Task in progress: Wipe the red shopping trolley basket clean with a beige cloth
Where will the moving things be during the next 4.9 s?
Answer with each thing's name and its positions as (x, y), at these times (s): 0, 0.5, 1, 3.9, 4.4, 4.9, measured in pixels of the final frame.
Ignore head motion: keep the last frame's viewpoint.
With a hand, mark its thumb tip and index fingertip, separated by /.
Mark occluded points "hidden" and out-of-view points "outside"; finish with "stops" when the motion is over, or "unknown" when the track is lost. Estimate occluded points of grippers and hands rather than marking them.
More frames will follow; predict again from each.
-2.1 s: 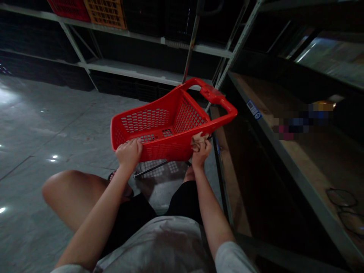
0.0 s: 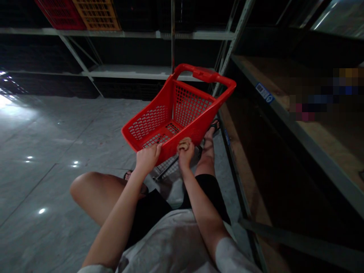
red shopping trolley: (173, 121) (175, 119) (175, 121) (161, 129) (161, 137) (174, 151)
beige cloth: (184, 144) (177, 152) hidden hidden (200, 121) (191, 88)
left hand: (160, 145)/(157, 150) (171, 144)/(166, 150) (151, 148)/(150, 154) (172, 146)/(176, 139) (191, 156)/(193, 140) (153, 107)/(158, 99)
right hand: (183, 147)/(185, 142) (175, 154)/(174, 151) unknown

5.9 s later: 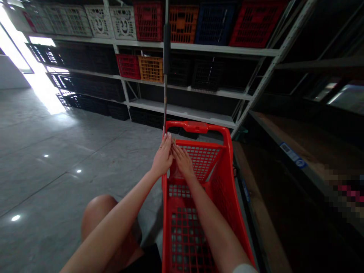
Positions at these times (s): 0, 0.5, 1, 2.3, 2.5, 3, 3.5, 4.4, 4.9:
red shopping trolley: (196, 193) (199, 197) (200, 197) (203, 210) (203, 214) (204, 215) (203, 216) (204, 207) (205, 210)
beige cloth: (175, 146) (177, 176) (176, 162) (213, 172) (219, 159) (220, 162) (209, 191) (223, 162) (208, 184)
left hand: (169, 154)/(172, 134) (170, 154)/(176, 138) (169, 154)/(178, 139) (184, 155)/(195, 143) (184, 156)/(195, 145) stops
right hand: (176, 157)/(170, 148) (180, 184)/(178, 174) (174, 166)/(171, 161) (212, 176)/(210, 170) (217, 166)/(215, 160) (219, 166)/(217, 159) (210, 191)/(205, 186) (222, 170)/(221, 163) (212, 186)/(208, 182)

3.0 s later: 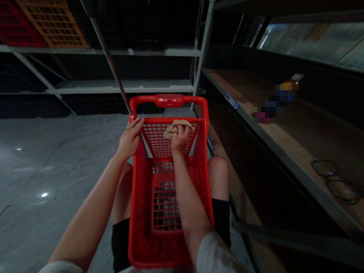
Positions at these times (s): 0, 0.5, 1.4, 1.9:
beige cloth: (177, 127) (176, 155) (180, 126) (174, 150)
right hand: (177, 131)/(174, 125) (177, 155)/(172, 153) (180, 134)/(179, 128) (177, 150)/(174, 148)

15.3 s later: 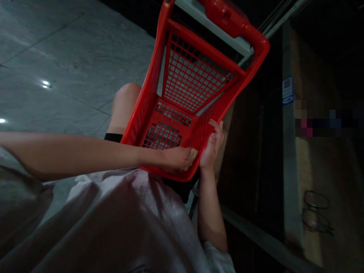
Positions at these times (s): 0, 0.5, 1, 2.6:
right hand: (215, 134)/(209, 123) (215, 124)/(209, 118) (216, 116)/(208, 120) (223, 113)/(213, 118)

